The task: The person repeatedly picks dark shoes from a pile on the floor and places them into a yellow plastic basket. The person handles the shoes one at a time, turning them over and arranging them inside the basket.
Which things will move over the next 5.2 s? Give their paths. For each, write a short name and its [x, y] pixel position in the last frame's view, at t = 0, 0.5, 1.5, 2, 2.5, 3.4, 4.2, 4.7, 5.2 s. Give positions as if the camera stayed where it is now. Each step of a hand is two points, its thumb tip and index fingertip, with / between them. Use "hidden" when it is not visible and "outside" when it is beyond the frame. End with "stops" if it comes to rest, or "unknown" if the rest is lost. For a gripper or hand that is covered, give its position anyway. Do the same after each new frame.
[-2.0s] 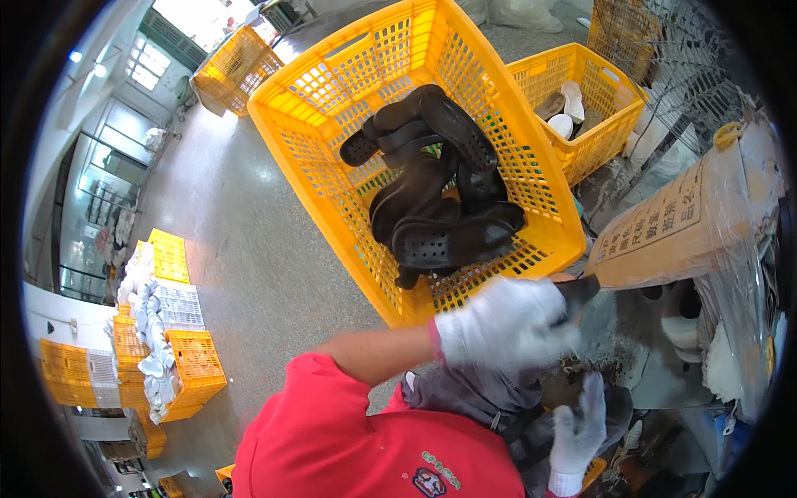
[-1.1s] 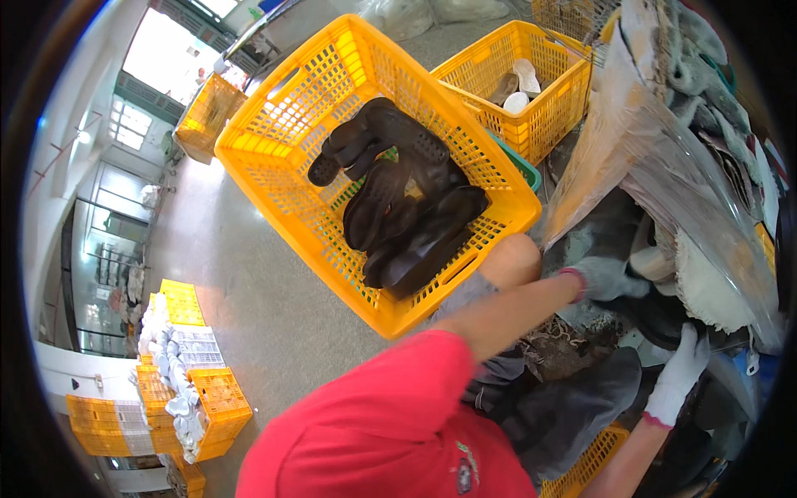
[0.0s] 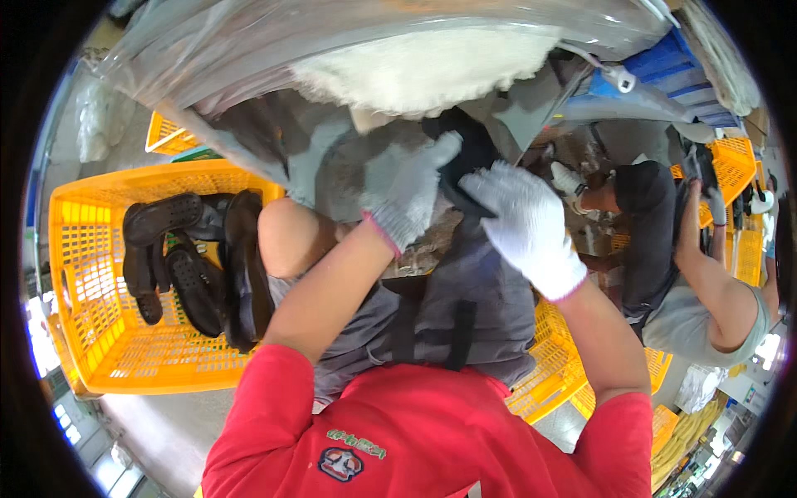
black shoe sole: [466, 156] [404, 133] [416, 135] [481, 182] hidden hidden hidden hidden hidden
black shoe sole: [249, 280] [249, 280] [249, 280] [249, 280] [225, 289] [428, 150] [494, 165] [418, 162] [428, 179]
left hand: [441, 127]/[466, 127] [409, 126]/[423, 128] [415, 121]/[429, 114] [411, 175]/[408, 156] [269, 264]/[265, 264] [400, 131]/[406, 125] [471, 115]/[474, 108] [400, 124]/[424, 122] [427, 115]/[438, 109]
right hand: [483, 227]/[465, 187] [380, 157]/[404, 144] [386, 171]/[401, 150] [491, 242]/[512, 186] [486, 272]/[493, 224] [466, 107]/[474, 95] [479, 168]/[490, 115] [413, 192]/[424, 166] [381, 187]/[391, 130]

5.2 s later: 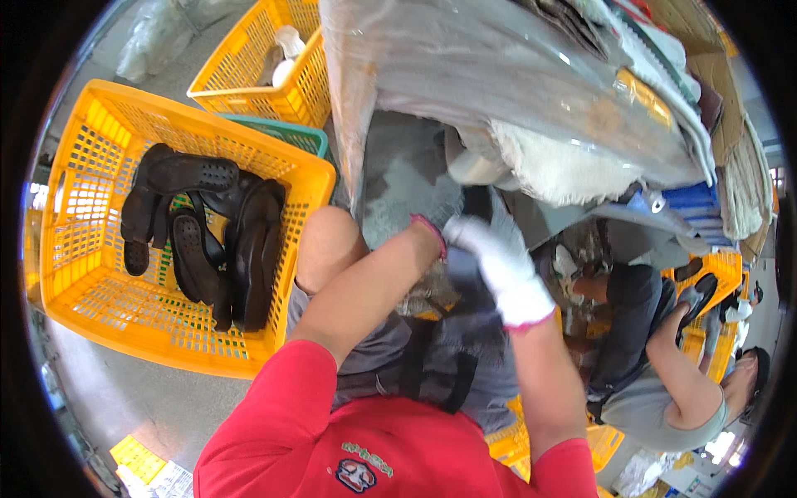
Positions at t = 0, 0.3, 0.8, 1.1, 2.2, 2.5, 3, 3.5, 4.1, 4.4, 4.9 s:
black shoe sole: [473, 237] [469, 246] [471, 228] [562, 280] hidden hidden hidden hidden hidden hidden hidden
black shoe sole: [258, 259] [258, 259] [258, 259] [258, 259] [530, 267] [455, 201] [500, 177] [520, 232] [464, 240] [476, 247] [480, 254]
left hand: [488, 179]/[495, 175] [486, 187]/[493, 186] [493, 194]/[498, 201] [401, 245]/[386, 230] [517, 203]/[533, 205] [462, 195]/[451, 183] [502, 175]/[492, 172] [533, 209]/[537, 208] [463, 184]/[476, 188] [471, 164]/[493, 173] [464, 194]/[486, 196]
right hand: [451, 234]/[469, 186] [450, 287]/[487, 248] [432, 248]/[468, 207] [538, 333]/[562, 295] [540, 320]/[578, 280] [539, 187]/[537, 174] [548, 212]/[569, 192] [509, 282]/[516, 247] [454, 226]/[464, 215] [443, 239]/[454, 205] [455, 226]/[480, 202]

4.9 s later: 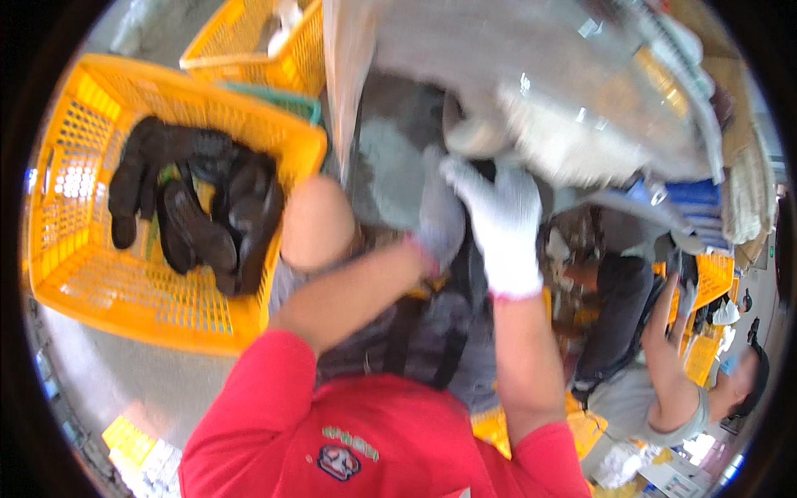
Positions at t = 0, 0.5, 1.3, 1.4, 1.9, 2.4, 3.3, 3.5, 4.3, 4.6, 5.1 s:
black shoe sole: [473, 230] [488, 246] hidden hidden hidden hidden hidden hidden hidden hidden hidden
black shoe sole: [259, 243] [259, 243] [522, 257] [509, 248] [456, 216] [464, 167] [463, 181] [459, 247] [485, 184] [551, 272] hidden
black shoe sole: [199, 228] [199, 228] [199, 228] [199, 228] [199, 228] [199, 228] [199, 228] [199, 228] [199, 228] [199, 228] [272, 221]
left hand: [461, 167]/[483, 171] [449, 213]/[448, 198] [480, 224]/[478, 233] [506, 214]/[517, 219] [495, 184]/[483, 184] [462, 164]/[439, 156] [446, 146]/[467, 152] [448, 148]/[484, 158] [469, 154]/[486, 155] [374, 176]/[364, 170] [265, 216]/[287, 206]
right hand: [450, 198]/[477, 176] [513, 298]/[527, 263] [548, 329]/[576, 302] [510, 332]/[567, 301] [525, 180]/[523, 161] [541, 164]/[561, 153] [461, 193]/[476, 173] [441, 231]/[457, 205] [449, 185]/[478, 170] [537, 303]/[579, 261] [441, 320]/[471, 274]

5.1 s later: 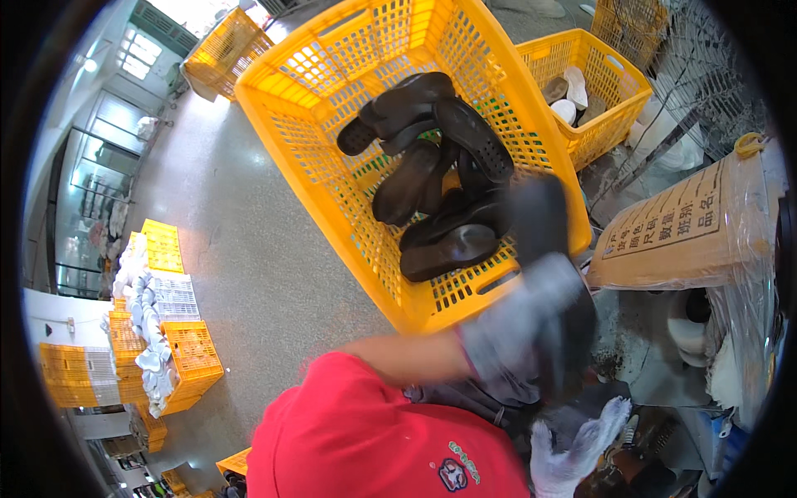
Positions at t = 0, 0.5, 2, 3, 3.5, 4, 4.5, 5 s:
black shoe sole: [550, 280] [674, 392] [630, 368] [644, 355] [649, 355] hidden hidden hidden
black shoe sole: [448, 251] [448, 251] [448, 251] [448, 251] [448, 251] [454, 248] [561, 414] [663, 409]
left hand: [555, 275]/[565, 278] [669, 364]/[676, 357] [655, 318]/[657, 340] [651, 312]/[663, 321] [667, 330]/[673, 340] [483, 251]/[460, 217] [611, 402]/[629, 381] [653, 353]/[654, 352]
right hand: [579, 425]/[625, 410] [659, 418]/[668, 404] [600, 392]/[622, 381] [625, 366]/[641, 366] [635, 371]/[644, 370] [561, 488]/[574, 478] [607, 431]/[620, 413] [641, 429]/[651, 425]

